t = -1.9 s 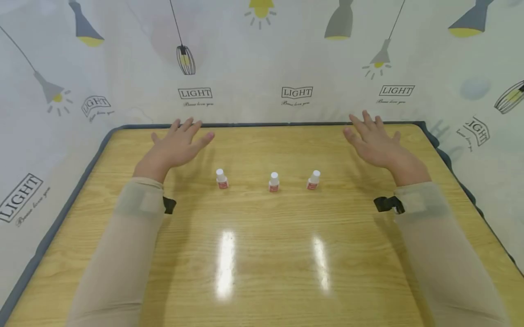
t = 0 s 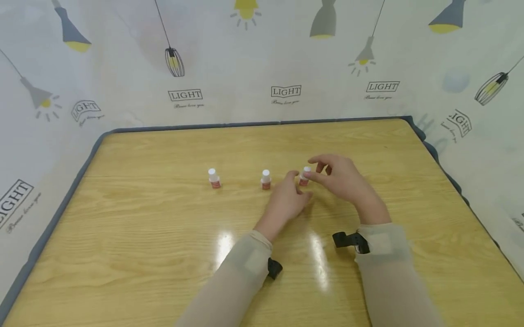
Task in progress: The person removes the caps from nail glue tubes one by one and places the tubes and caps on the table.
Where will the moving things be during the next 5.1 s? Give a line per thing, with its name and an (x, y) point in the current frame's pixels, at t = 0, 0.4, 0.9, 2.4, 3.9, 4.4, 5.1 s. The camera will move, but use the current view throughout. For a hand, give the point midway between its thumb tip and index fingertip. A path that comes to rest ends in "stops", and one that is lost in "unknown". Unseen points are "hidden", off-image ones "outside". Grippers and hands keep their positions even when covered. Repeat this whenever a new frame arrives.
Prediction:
right hand: (305, 167) (304, 171) (305, 173) (307, 175) stops

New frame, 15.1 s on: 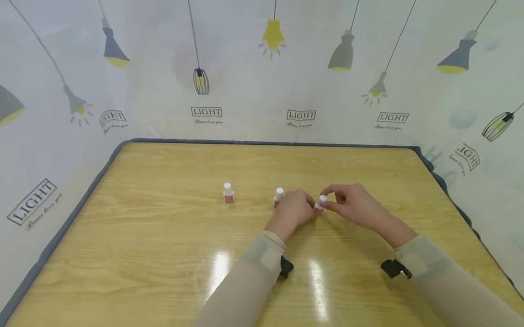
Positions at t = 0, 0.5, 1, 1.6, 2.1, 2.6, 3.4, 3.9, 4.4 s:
white glue cap: (323, 199) (323, 199) (323, 199) (324, 198) (333, 186) (334, 196) (338, 196) (341, 183) (340, 195)
right hand: (319, 199) (318, 199) (321, 198) (322, 196) (331, 185) (331, 196) (333, 191) (341, 183) (334, 195)

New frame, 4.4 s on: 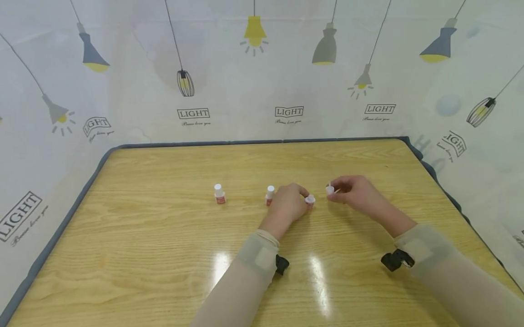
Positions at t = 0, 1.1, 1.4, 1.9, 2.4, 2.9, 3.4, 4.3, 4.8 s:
white glue cap: (330, 190) (321, 202) stops
left hand: (310, 198) (311, 198) (308, 188) (277, 181) (257, 193) (267, 196) (276, 198) stops
right hand: (325, 190) (315, 202) (316, 192) (306, 180) (279, 180) (269, 186) (271, 190) stops

